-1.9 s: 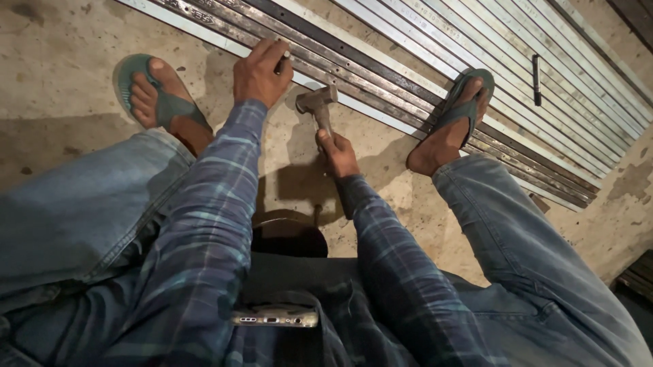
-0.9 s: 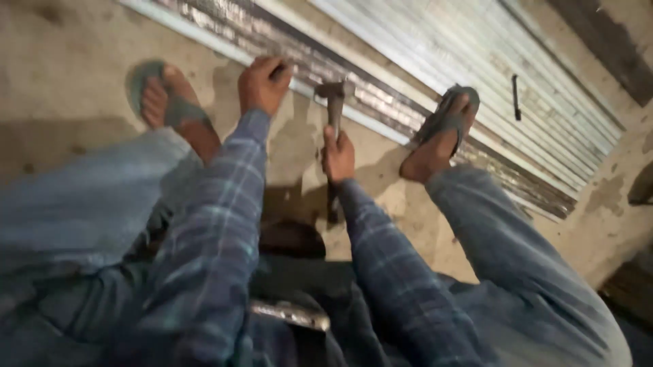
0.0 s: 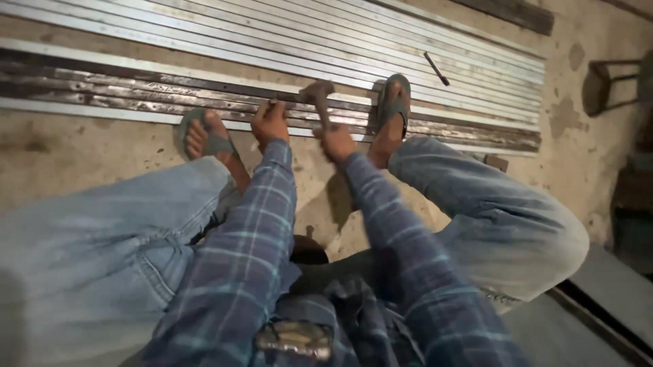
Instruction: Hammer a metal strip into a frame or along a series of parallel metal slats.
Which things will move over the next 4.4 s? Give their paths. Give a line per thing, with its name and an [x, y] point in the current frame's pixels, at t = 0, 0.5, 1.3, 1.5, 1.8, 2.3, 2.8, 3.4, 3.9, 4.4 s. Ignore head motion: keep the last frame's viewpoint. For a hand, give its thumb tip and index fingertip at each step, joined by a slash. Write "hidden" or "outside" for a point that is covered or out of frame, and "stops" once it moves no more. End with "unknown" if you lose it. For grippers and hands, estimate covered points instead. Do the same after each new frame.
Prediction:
small sledge hammer: [323, 112] [395, 76] [356, 118] [360, 119] [363, 127] [362, 114] [358, 120] stops
small metal punch: [270, 108] [276, 110] [326, 88] [320, 93] [320, 88] [335, 81] [325, 95] [329, 92] stops
left hand: [276, 104]/[275, 105] [285, 111]/[282, 108] [335, 90]/[332, 85] [324, 88]/[322, 87] [325, 92]/[324, 89] [341, 85]/[340, 80] [330, 105]/[330, 98] [336, 96]/[337, 88] stops
right hand: [313, 132]/[321, 137] [401, 91]/[404, 82] [359, 142]/[360, 132] [362, 141]/[369, 132] [359, 160]/[362, 156] [368, 122]/[374, 114] [367, 145]/[374, 130] stops

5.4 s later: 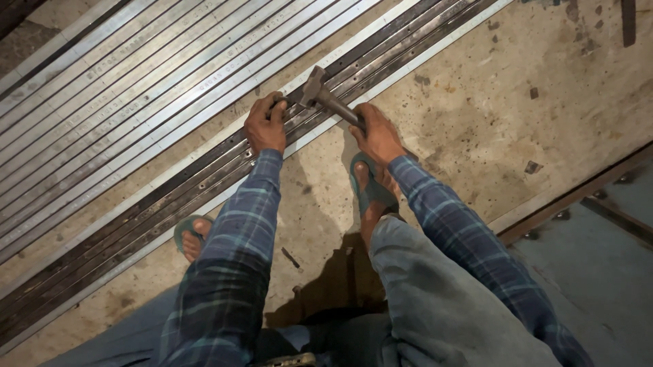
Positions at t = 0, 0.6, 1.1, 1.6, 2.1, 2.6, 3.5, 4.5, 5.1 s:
small sledge hammer: [333, 103] [331, 102] [332, 103] [340, 111] [332, 124] [356, 130] [357, 127] stops
small metal punch: [273, 106] [282, 102] [287, 101] [291, 102] [289, 109] [259, 101] [271, 113] stops
right hand: [352, 129]/[356, 110] [352, 128]/[357, 111] [352, 128]/[357, 114] [345, 140]/[360, 142] [343, 142]/[356, 135] [363, 149]/[363, 161] [365, 143]/[361, 159] [365, 137]/[364, 154] [366, 137]/[365, 159]

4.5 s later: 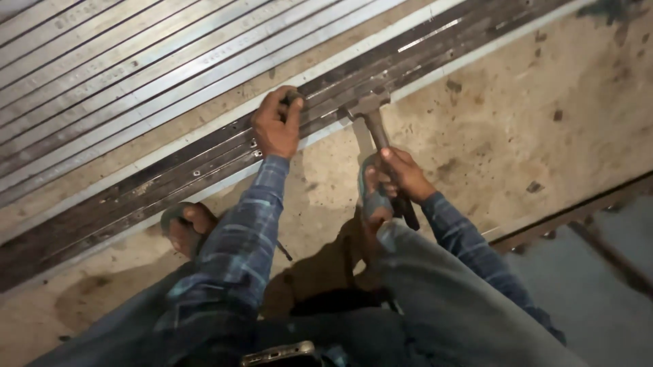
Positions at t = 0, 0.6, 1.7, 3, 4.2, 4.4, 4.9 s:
small sledge hammer: [377, 131] [381, 133] [381, 130] [371, 145] stops
small metal punch: [287, 103] [284, 104] [306, 111] [322, 120] [296, 109] [300, 108] [302, 109]
left hand: [300, 102]/[293, 89] [301, 101]/[295, 90] [317, 105]/[309, 94] [330, 112]/[325, 99] [310, 108]/[302, 94] [315, 106]/[306, 92] [318, 104]/[309, 90]
right hand: [386, 148]/[380, 163] [389, 151]/[382, 171] [390, 150]/[383, 167] [378, 171]/[388, 161] [382, 163]/[376, 176] stops

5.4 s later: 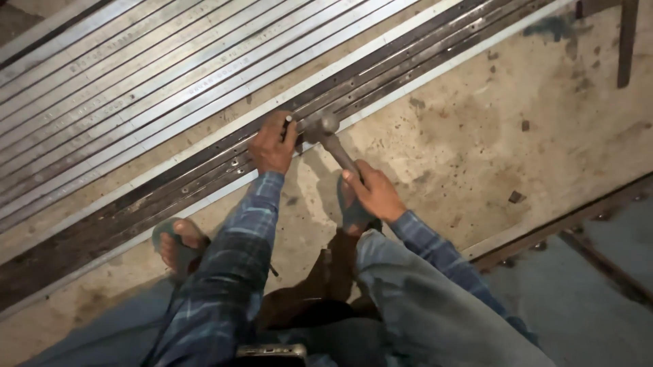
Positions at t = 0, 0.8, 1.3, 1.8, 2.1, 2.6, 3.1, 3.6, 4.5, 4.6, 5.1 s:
small sledge hammer: [337, 151] [338, 156] [338, 151] [338, 149] [337, 150] [323, 140] [342, 150] stops
small metal punch: [286, 126] [262, 125] [273, 122] [278, 122] [285, 122] [284, 130] [264, 129] [272, 131] stops
left hand: [292, 121]/[285, 111] [273, 120]/[268, 112] [288, 119]/[281, 109] [290, 118]/[282, 107] [293, 118]/[289, 109] [293, 121]/[288, 113] [280, 129]/[275, 122] [287, 127]/[278, 115] stops
right hand: [346, 172]/[352, 171] [346, 176]/[347, 181] [346, 170]/[350, 184] [345, 169]/[352, 185] [344, 169]/[349, 184] [331, 167]/[337, 151] [347, 171]/[349, 179] [346, 165]/[348, 176] stops

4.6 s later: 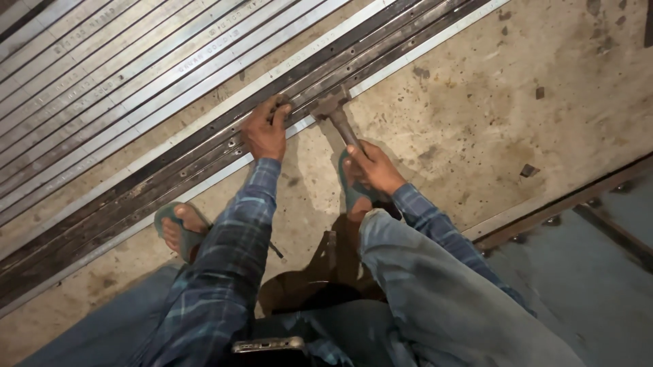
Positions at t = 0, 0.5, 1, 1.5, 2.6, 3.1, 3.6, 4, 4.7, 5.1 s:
small sledge hammer: [342, 125] [342, 125] [342, 124] [382, 177] [342, 138] stops
small metal punch: [272, 112] [272, 112] [283, 111] [294, 110] [273, 124] [275, 123] [275, 123] [278, 123] [277, 123] [286, 119]
left hand: [286, 107]/[278, 96] [287, 108]/[279, 97] [288, 107]/[282, 97] [287, 115]/[289, 99] [287, 124]/[281, 112] [288, 122]/[280, 110] [290, 120]/[280, 109] stops
right hand: [349, 147]/[351, 160] [349, 146]/[351, 159] [349, 146]/[350, 159] [349, 173]/[353, 154] [354, 157]/[349, 165] stops

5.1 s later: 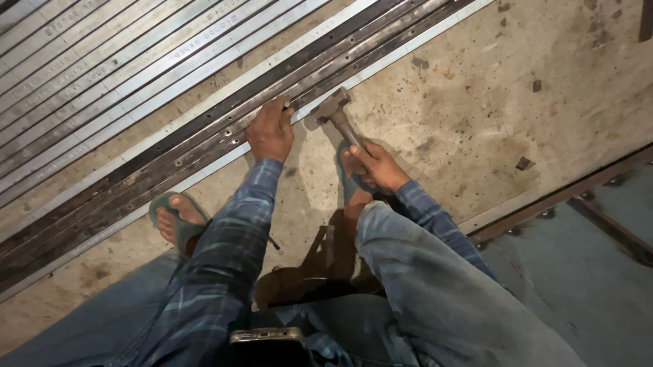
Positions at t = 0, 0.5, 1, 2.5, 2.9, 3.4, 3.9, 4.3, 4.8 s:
small sledge hammer: [343, 125] [385, 180] [354, 145] [386, 134] [411, 102] [414, 57] stops
small metal punch: [285, 108] [294, 111] [243, 111] [264, 28] outside outside outside stops
left hand: [289, 108]/[283, 96] [287, 115]/[291, 102] [251, 103]/[244, 93] [282, 22]/[275, 15] outside [372, 2]/outside outside stops
right hand: [353, 146]/[348, 155] [350, 160]/[356, 146] [356, 164]/[358, 154] [376, 154]/[378, 158] [398, 128]/[403, 132] [397, 74]/[397, 81] stops

